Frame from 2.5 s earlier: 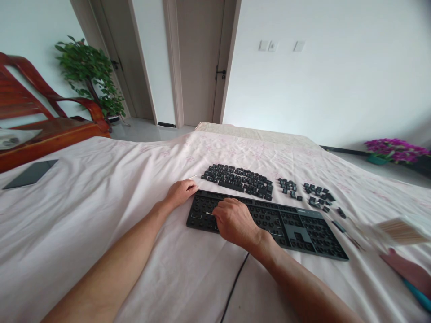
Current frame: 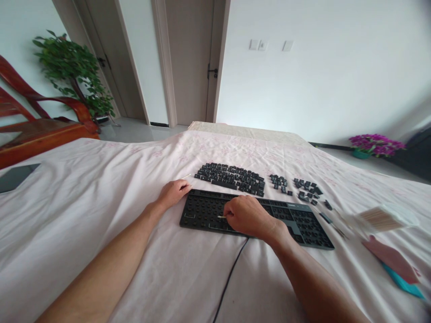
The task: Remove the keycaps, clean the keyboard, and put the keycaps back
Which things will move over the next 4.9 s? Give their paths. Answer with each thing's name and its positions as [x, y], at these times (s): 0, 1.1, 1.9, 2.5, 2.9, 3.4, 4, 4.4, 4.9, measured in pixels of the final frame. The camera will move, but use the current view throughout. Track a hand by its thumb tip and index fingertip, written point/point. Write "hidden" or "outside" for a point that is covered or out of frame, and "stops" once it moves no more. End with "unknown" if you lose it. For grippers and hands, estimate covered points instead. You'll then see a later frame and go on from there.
cotton swab with wooden stick: [223, 217] [235, 216] [244, 220] [244, 221] [248, 218] [276, 186] [248, 205] [248, 214] [242, 216]
right hand: [234, 214]/[230, 219] [246, 214]/[241, 218] [256, 218]/[249, 222] [257, 220]/[251, 225] [259, 217]/[255, 222] [284, 189]/[281, 192] [258, 203]/[250, 204] [258, 210]/[251, 212] [255, 215]/[250, 218]

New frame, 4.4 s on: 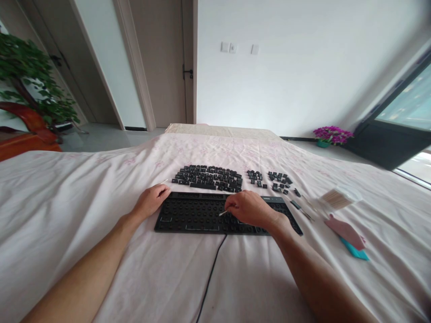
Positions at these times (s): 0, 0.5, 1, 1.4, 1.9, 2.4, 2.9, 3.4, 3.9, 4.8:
cotton swab with wooden stick: [224, 213] [219, 216] [248, 215] [231, 217] [248, 222] [227, 221] [219, 220] [218, 219] [222, 220] [214, 217]
right hand: [233, 208]/[228, 211] [231, 213]/[227, 217] [259, 212]/[255, 218] [245, 213]/[241, 218] [261, 216]/[256, 223] [239, 217]/[236, 223] [229, 217]/[228, 222] [220, 221]/[218, 219] [228, 217]/[225, 219] [223, 216]/[223, 221]

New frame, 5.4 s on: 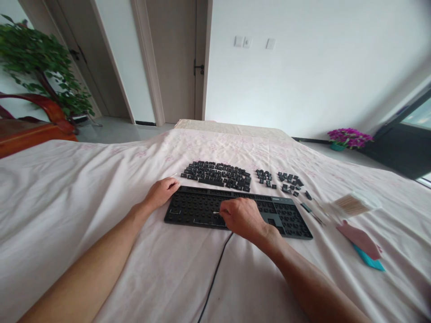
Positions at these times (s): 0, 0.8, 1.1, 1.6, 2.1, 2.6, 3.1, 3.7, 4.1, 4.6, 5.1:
cotton swab with wooden stick: [218, 213] [203, 215] [206, 214] [203, 216] [200, 214] [184, 213] [175, 220] [186, 215] [195, 221] [198, 215] [205, 218]
right hand: [227, 211]/[226, 217] [211, 215]/[213, 222] [212, 213]/[209, 216] [207, 219]/[201, 217] [209, 212]/[209, 219] [194, 213]/[195, 220] [189, 217]/[187, 224] [199, 216]/[198, 222] [205, 218]/[207, 226] [209, 214]/[211, 222] [216, 215]/[220, 224]

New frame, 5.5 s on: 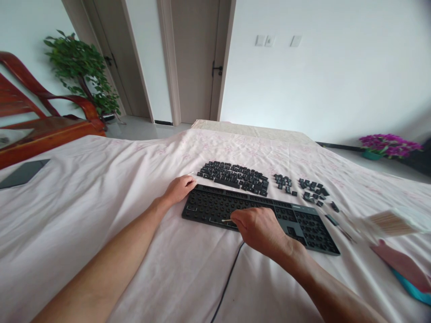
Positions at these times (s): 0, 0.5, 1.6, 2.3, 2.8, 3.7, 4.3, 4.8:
cotton swab with wooden stick: [228, 220] [224, 224] [253, 223] [258, 230] [281, 237] [276, 236] [287, 236] [292, 214]
right hand: [239, 219]/[241, 228] [236, 223]/[239, 233] [265, 220]/[263, 228] [271, 225]/[268, 233] [296, 233]/[295, 242] [291, 231]/[289, 240] [303, 232]/[299, 238] [305, 210]/[299, 212]

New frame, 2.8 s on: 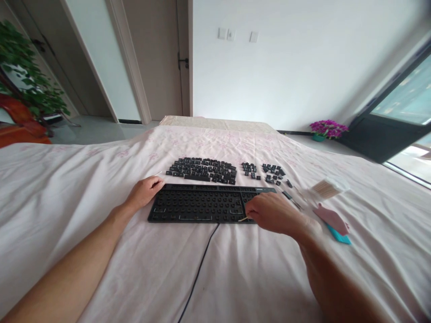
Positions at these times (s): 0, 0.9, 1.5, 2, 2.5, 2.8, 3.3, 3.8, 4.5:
cotton swab with wooden stick: [244, 219] [239, 219] [249, 216] [254, 196] [252, 197] [263, 197] [260, 192] [255, 196] [262, 204]
right hand: [255, 212]/[255, 220] [251, 212]/[250, 220] [261, 210]/[259, 216] [263, 191]/[259, 194] [263, 194]/[259, 198] [271, 194]/[267, 197] [269, 189]/[265, 193] [264, 192]/[259, 194] [274, 200]/[268, 203]

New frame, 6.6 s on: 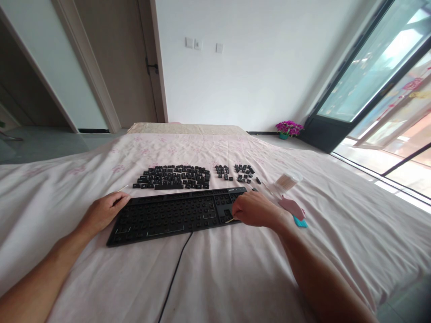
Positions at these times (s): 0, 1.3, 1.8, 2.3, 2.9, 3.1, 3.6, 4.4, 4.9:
cotton swab with wooden stick: [230, 221] [248, 206] [244, 200] [250, 198] [244, 196] [254, 190] [242, 213] [246, 214] [254, 214]
right hand: [242, 213]/[237, 219] [257, 199]/[254, 202] [252, 195]/[250, 198] [256, 194]/[253, 196] [253, 193]/[249, 195] [258, 192]/[255, 194] [251, 207]/[247, 210] [257, 209]/[255, 212] [264, 208]/[261, 211]

